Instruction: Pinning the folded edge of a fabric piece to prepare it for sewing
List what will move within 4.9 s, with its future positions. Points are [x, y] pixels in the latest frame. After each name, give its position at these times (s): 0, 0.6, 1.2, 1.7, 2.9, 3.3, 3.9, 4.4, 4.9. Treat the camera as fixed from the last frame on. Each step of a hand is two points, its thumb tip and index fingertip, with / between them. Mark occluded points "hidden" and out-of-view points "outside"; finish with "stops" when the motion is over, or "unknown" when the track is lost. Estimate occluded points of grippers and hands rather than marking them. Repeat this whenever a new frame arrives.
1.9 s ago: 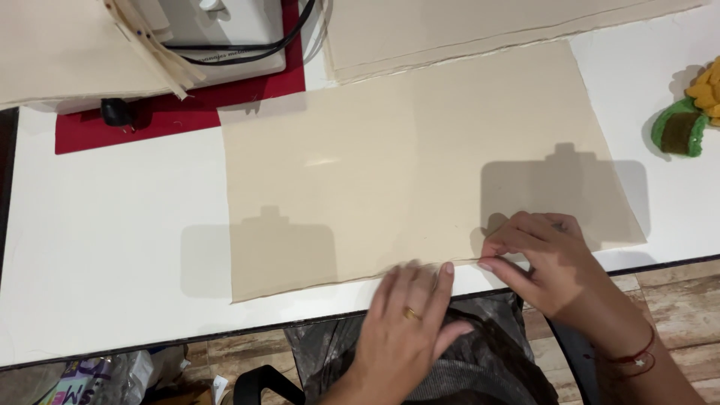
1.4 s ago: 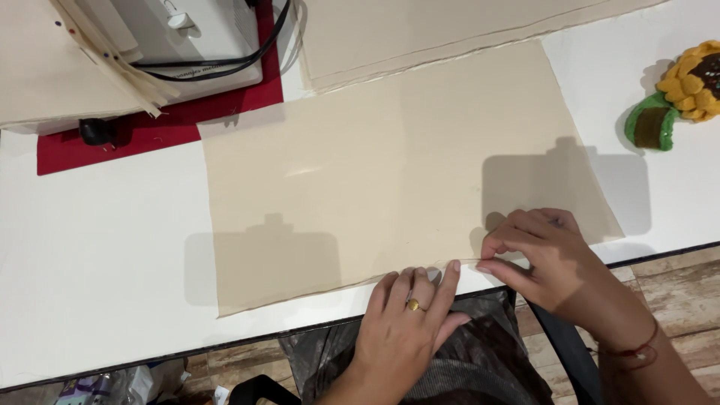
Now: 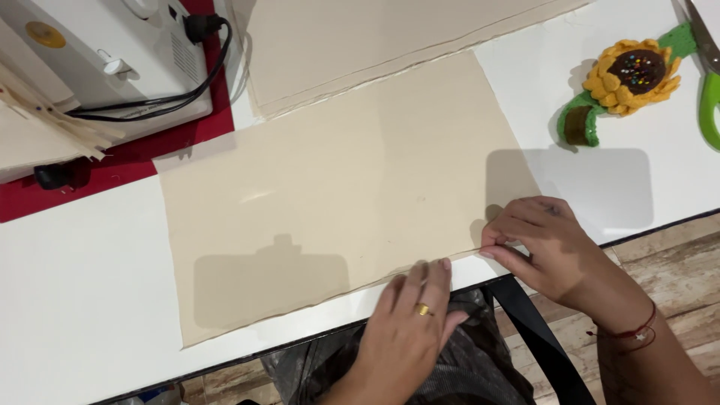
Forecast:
left hand: [470, 311]/[445, 261] [504, 317]/[466, 252] [529, 322]/[488, 247] [539, 312]/[508, 244] [552, 291]/[534, 232] [554, 287]/[541, 228] [548, 283]/[542, 226] [542, 279]/[541, 229] [541, 279]/[538, 230]
right hand: [487, 244]/[492, 251] [507, 243]/[514, 242] [520, 242]/[525, 235] [532, 238]/[541, 235] [545, 229]/[559, 226] [567, 238]/[555, 219] [674, 119]/[675, 106] [662, 61]/[649, 53] [651, 62]/[657, 59]

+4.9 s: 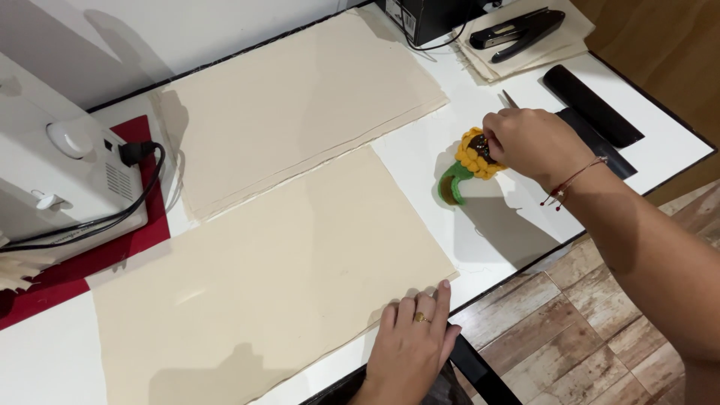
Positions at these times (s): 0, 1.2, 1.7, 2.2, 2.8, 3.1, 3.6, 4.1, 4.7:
right hand: [495, 142]/[498, 139] [488, 148]/[488, 144] [471, 123]/[469, 119] [281, 274]/[297, 276] [273, 269]/[293, 264] [235, 391]/[233, 388] outside outside outside

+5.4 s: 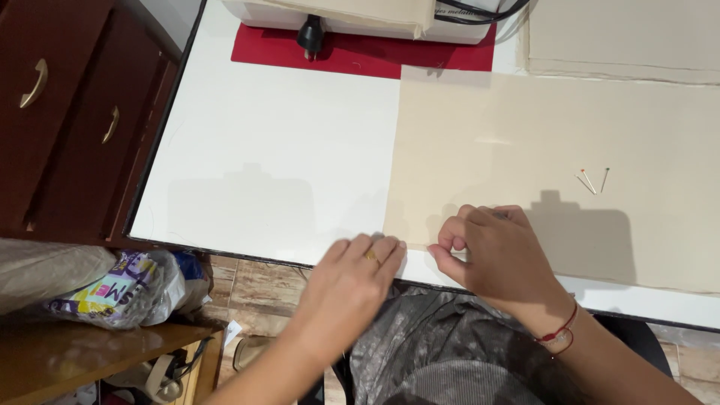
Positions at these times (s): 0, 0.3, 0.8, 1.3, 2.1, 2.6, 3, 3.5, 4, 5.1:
dark-headed sewing pin: [604, 180] [604, 180] [604, 180] [604, 180] [600, 180] [469, 253] [456, 256] [449, 251] [449, 253] [448, 247]
left hand: [375, 273]/[403, 248] [442, 296]/[415, 242] [441, 319]/[445, 246] [447, 337]/[464, 246] [430, 333]/[465, 247] [436, 331]/[466, 249] [417, 296]/[437, 243] [422, 299]/[399, 243] [441, 312]/[417, 244] [458, 304]/[434, 253]
right hand: [435, 249]/[448, 250] [453, 252]/[461, 251] [462, 250]/[486, 256] [481, 257]/[502, 255] [615, 177]/[614, 188] [482, 266]/[473, 257] [480, 258]/[464, 250] [475, 251]/[454, 247] [495, 249]/[460, 252] [470, 245]/[457, 248]

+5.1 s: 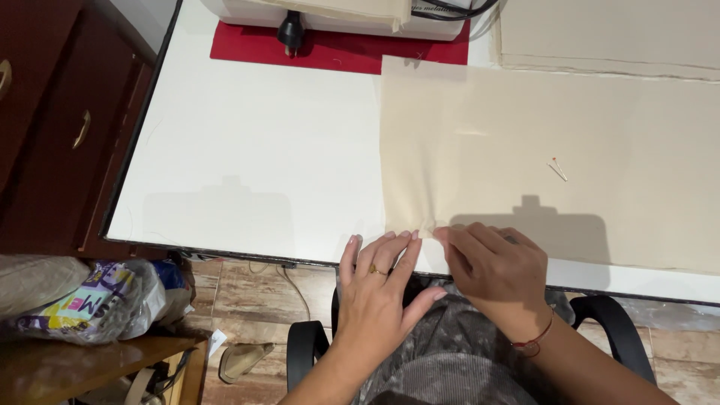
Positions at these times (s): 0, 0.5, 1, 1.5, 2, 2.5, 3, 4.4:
beige fabric piece with folded edge: [554, 161] [565, 162] [568, 167] [577, 175] [576, 167] [574, 166] stops
dark-headed sewing pin: [431, 233] [427, 236] [423, 239] [371, 245] stops
left hand: [443, 289]/[418, 241] [440, 282]/[426, 241] [417, 276]/[398, 240] [415, 287]/[393, 235] [495, 298]/[476, 246] [493, 290]/[474, 243] [508, 295]/[492, 247] [551, 310]/[548, 251]
right hand: [452, 230]/[439, 235] [444, 238]/[435, 234] [444, 256]/[437, 244] [466, 265]/[457, 241] [505, 248]/[506, 246] [495, 242]/[503, 243] [529, 251]/[526, 249] [571, 254]/[580, 256]

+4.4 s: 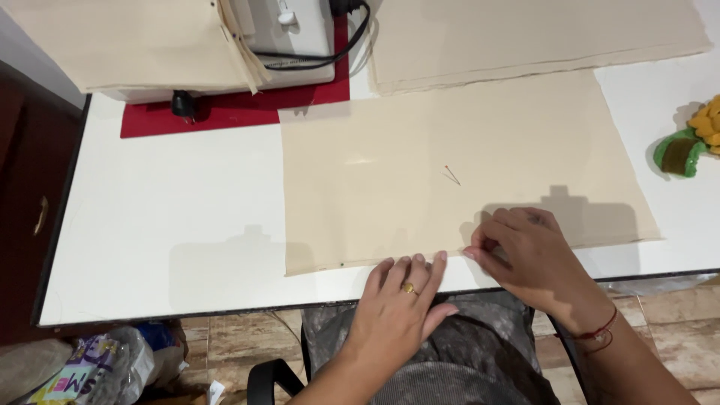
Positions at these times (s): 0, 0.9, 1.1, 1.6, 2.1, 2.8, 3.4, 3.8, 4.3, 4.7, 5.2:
beige fabric piece with folded edge: [456, 172] [410, 180] [410, 179] [409, 180] [408, 181] stops
red-headed sewing pin: [452, 174] [452, 174] [452, 174] [452, 174] [452, 174] [412, 173] [382, 173] [377, 171] [417, 174] [449, 238] [455, 255]
left hand: [456, 308]/[440, 254] [426, 311]/[404, 261] [434, 306]/[416, 260] [458, 315]/[430, 258] [475, 320]/[446, 256] [479, 310]/[456, 255] [477, 306]/[453, 253] [474, 304]/[453, 254] [474, 302]/[454, 252] [473, 300]/[454, 251] [467, 304]/[452, 252]
right hand: [469, 252]/[479, 251] [447, 257]/[455, 258] [450, 256]/[457, 258] [468, 252]/[473, 255] [474, 251]/[481, 254] [398, 182]/[409, 177] [395, 168]/[387, 169] [387, 167]/[386, 170] [432, 164]/[436, 168] [470, 238]/[466, 234] [473, 258]/[464, 253]

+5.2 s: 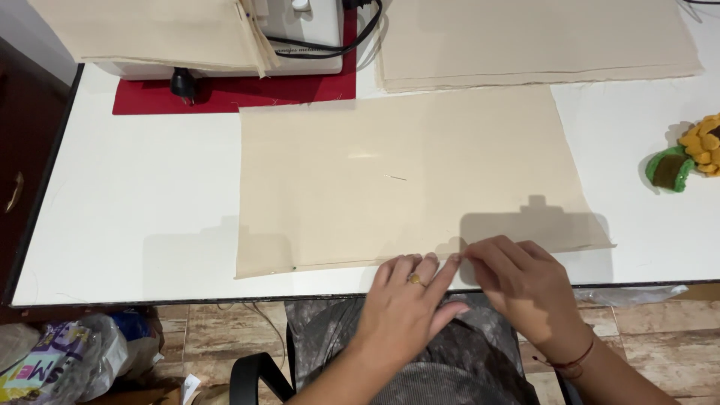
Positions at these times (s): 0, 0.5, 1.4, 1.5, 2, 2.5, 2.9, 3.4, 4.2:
beige fabric piece with folded edge: [409, 178] [410, 177] [410, 175] [411, 174] [415, 180] [407, 177] [400, 177] [342, 176] [341, 173]
red-headed sewing pin: [462, 255] [456, 257] [447, 253] [447, 251] [443, 251] [440, 256] [421, 257] [421, 257] hidden
left hand: [466, 306]/[455, 254] [443, 301]/[425, 259] [440, 297]/[424, 254] [439, 296]/[422, 253] [448, 296]/[431, 254] [426, 291]/[413, 258] [415, 283]/[403, 264] [366, 278]/[350, 263] [422, 299]/[395, 252]
right hand: [476, 260]/[468, 255] [469, 256]/[468, 260] [476, 249]/[459, 258] [460, 252]/[454, 248] [457, 247]/[455, 250] [451, 264]/[452, 256] [453, 274]/[439, 254] [408, 268]/[413, 252] [417, 253]/[426, 249]

